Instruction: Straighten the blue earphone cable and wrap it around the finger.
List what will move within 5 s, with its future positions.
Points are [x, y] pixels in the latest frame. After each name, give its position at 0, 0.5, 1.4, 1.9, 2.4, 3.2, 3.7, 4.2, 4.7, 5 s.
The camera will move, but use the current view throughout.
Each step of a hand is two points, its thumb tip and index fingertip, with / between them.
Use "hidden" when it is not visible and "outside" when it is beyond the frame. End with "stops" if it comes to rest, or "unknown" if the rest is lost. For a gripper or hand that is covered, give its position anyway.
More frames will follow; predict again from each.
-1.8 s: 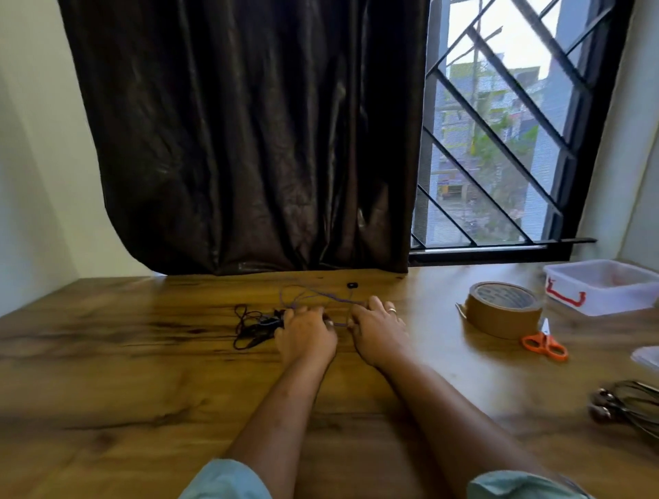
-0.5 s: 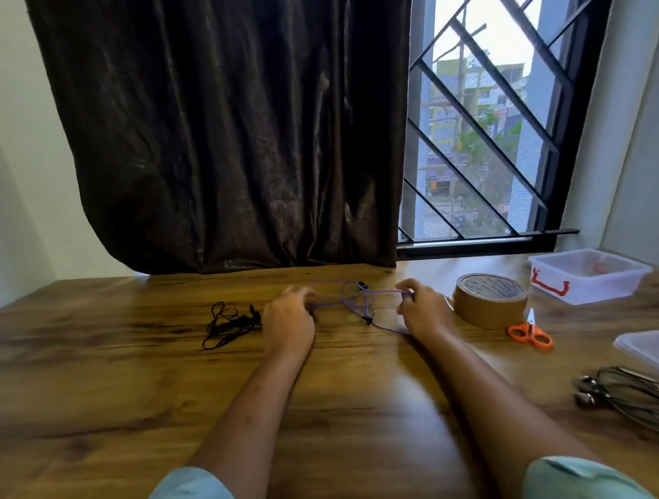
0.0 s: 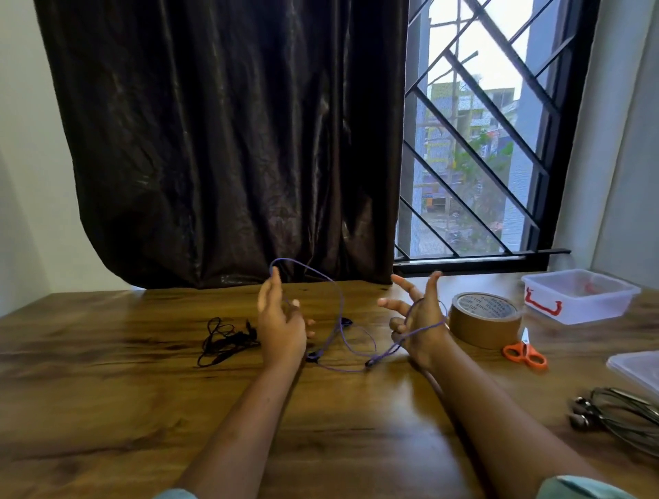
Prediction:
blue earphone cable: [345, 329] [380, 320] [349, 306] [339, 373] [347, 373] [350, 360] [345, 363] [349, 333] [358, 361] [349, 370]
left hand: [292, 299]/[275, 265] [328, 309]/[323, 297] [224, 281]/[283, 275] [329, 307]/[319, 300] [335, 320]/[331, 287] [321, 292]/[334, 295] [340, 313]/[340, 306] [272, 294]/[273, 296] [319, 292]/[331, 293] [343, 292]/[348, 281]
right hand: [434, 270]/[389, 278] [442, 264]/[399, 273] [398, 274]/[393, 262] [404, 337]/[368, 283] [345, 315]/[337, 324] [335, 323]/[325, 303] [331, 320]/[328, 324] [407, 292]/[401, 287] [383, 282]/[368, 279] [337, 298]/[330, 281]

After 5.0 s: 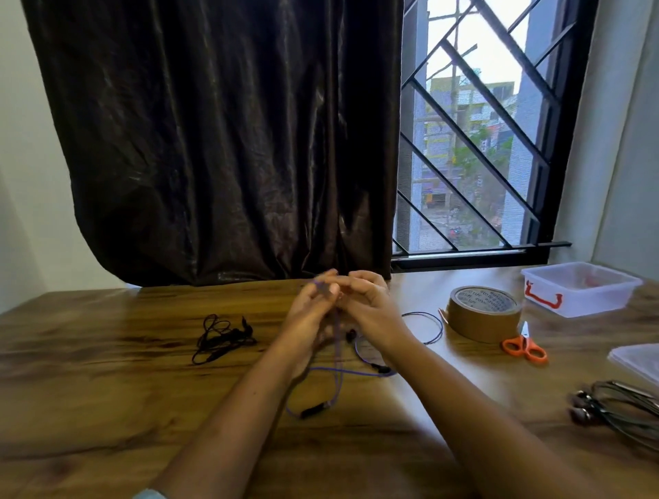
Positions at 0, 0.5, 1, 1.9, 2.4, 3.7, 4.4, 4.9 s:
blue earphone cable: [345, 365] [329, 349] [326, 339] [341, 352] [335, 322] [338, 351] [336, 363] [341, 368]
left hand: [339, 287]/[344, 275] [239, 272]/[256, 265] [274, 269]/[294, 281] [329, 298]/[334, 281] [275, 290]/[258, 278] [331, 283]/[334, 296] [323, 282]/[323, 298] [321, 282]/[322, 295]
right hand: [333, 293]/[326, 276] [290, 357]/[284, 349] [333, 303]/[333, 307] [345, 285]/[355, 264] [343, 311]/[351, 330] [380, 267]/[378, 273] [347, 284]/[337, 286] [363, 291]/[357, 257]

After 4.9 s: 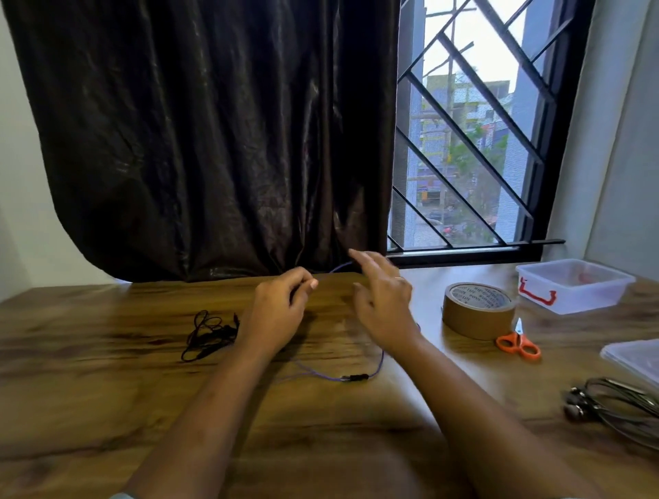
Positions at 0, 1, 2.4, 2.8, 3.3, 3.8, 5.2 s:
blue earphone cable: [335, 365] [299, 331] [323, 294] [291, 298] [342, 306] [265, 281] [334, 297]
left hand: [314, 278]/[315, 291] [259, 248]/[271, 235] [330, 272]/[352, 256] [295, 273]/[293, 236] [341, 277]/[367, 274] [278, 269]/[260, 243] [335, 282]/[354, 296]
right hand: [357, 287]/[351, 252] [304, 329]/[304, 336] [349, 296]/[352, 304] [307, 324]/[312, 334] [362, 273]/[374, 283] [305, 334]/[315, 339] [340, 283]/[343, 282]

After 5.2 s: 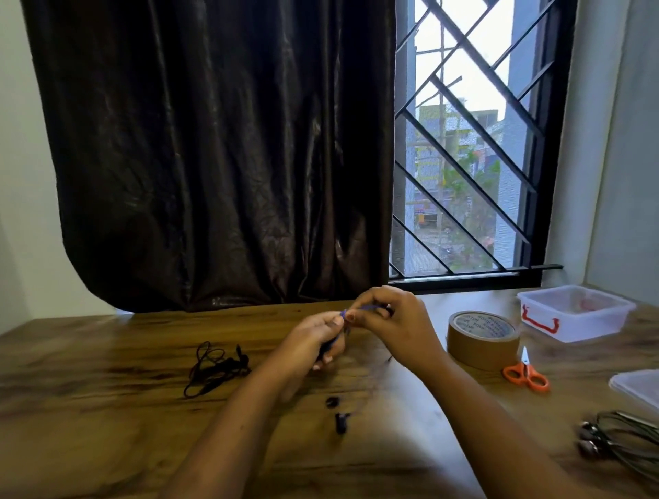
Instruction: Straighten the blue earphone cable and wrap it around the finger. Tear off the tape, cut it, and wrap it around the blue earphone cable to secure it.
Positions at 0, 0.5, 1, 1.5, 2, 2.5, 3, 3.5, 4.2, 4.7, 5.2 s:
blue earphone cable: [340, 329] [314, 320] [321, 337] [332, 367] [331, 353] [333, 358] [332, 353] [346, 364] [343, 383] [359, 383] [359, 383]
left hand: [341, 314]/[359, 328] [311, 290]/[322, 271] [327, 330]/[344, 334] [334, 329]/[335, 352] [325, 315]/[322, 335] [329, 323]/[332, 349] [323, 319]/[335, 337] [334, 340]/[342, 356] [334, 360]/[330, 359] [325, 345]/[329, 348] [366, 345]/[370, 348]
right hand: [346, 315]/[349, 314] [328, 336]/[319, 346] [320, 357]/[322, 360] [339, 327]/[328, 329] [339, 320]/[316, 314] [345, 346]/[328, 348] [334, 329]/[330, 326] [346, 324]/[343, 330] [354, 358]/[349, 360] [358, 348]/[347, 349] [456, 335]/[460, 312]

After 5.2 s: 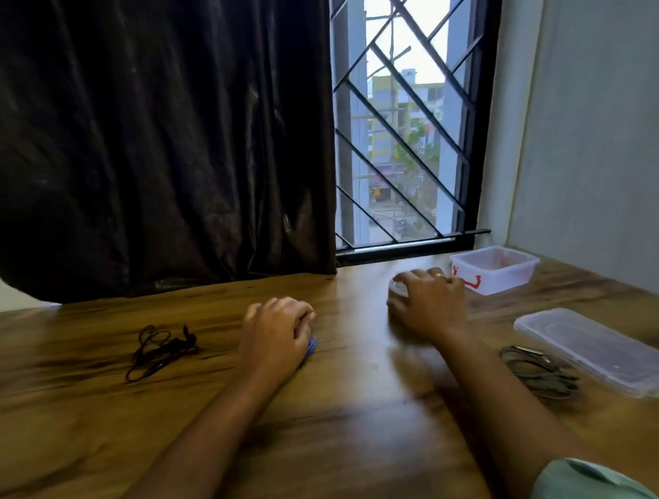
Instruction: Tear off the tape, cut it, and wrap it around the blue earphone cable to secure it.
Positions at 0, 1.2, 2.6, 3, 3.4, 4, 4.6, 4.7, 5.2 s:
brown tape roll: [407, 298] [344, 285] [341, 288] [342, 292] [340, 290] [338, 295] [366, 293] [369, 294] [402, 287]
left hand: [310, 312]/[314, 315] [315, 276]/[308, 255] [302, 279]/[307, 277] [302, 281]/[310, 281] [303, 276]/[307, 262] [295, 280]/[303, 286] [332, 292]/[338, 295] [336, 294]/[341, 296] [374, 307]/[382, 315]
right hand: [393, 296]/[397, 275] [356, 314]/[352, 293] [355, 314]/[351, 299] [355, 316]/[353, 300] [352, 315]/[350, 298] [351, 316]/[349, 301] [373, 309]/[371, 294] [375, 309]/[372, 294] [399, 299]/[398, 282]

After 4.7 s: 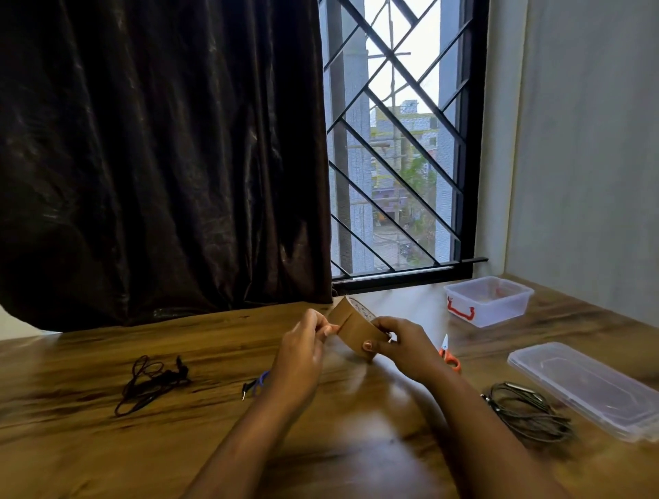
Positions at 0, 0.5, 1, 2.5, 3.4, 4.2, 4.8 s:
brown tape roll: [358, 327] [391, 320] [383, 331] [363, 341] [372, 343] stops
orange-handled scissors: [447, 356] [447, 356] [447, 356] [447, 356] hidden [393, 413] [396, 378]
left hand: [325, 327]/[329, 330] [361, 341]/[369, 350] [338, 353]/[323, 340] [342, 361]/[345, 361] [341, 371]/[347, 366] [338, 376]/[337, 372] [340, 367]/[339, 364]
right hand: [366, 342]/[363, 327] [390, 332]/[390, 314] [381, 335]/[379, 313] [374, 346]/[363, 333] [434, 357]/[427, 348] [408, 405]/[408, 397] [387, 393]/[398, 386]

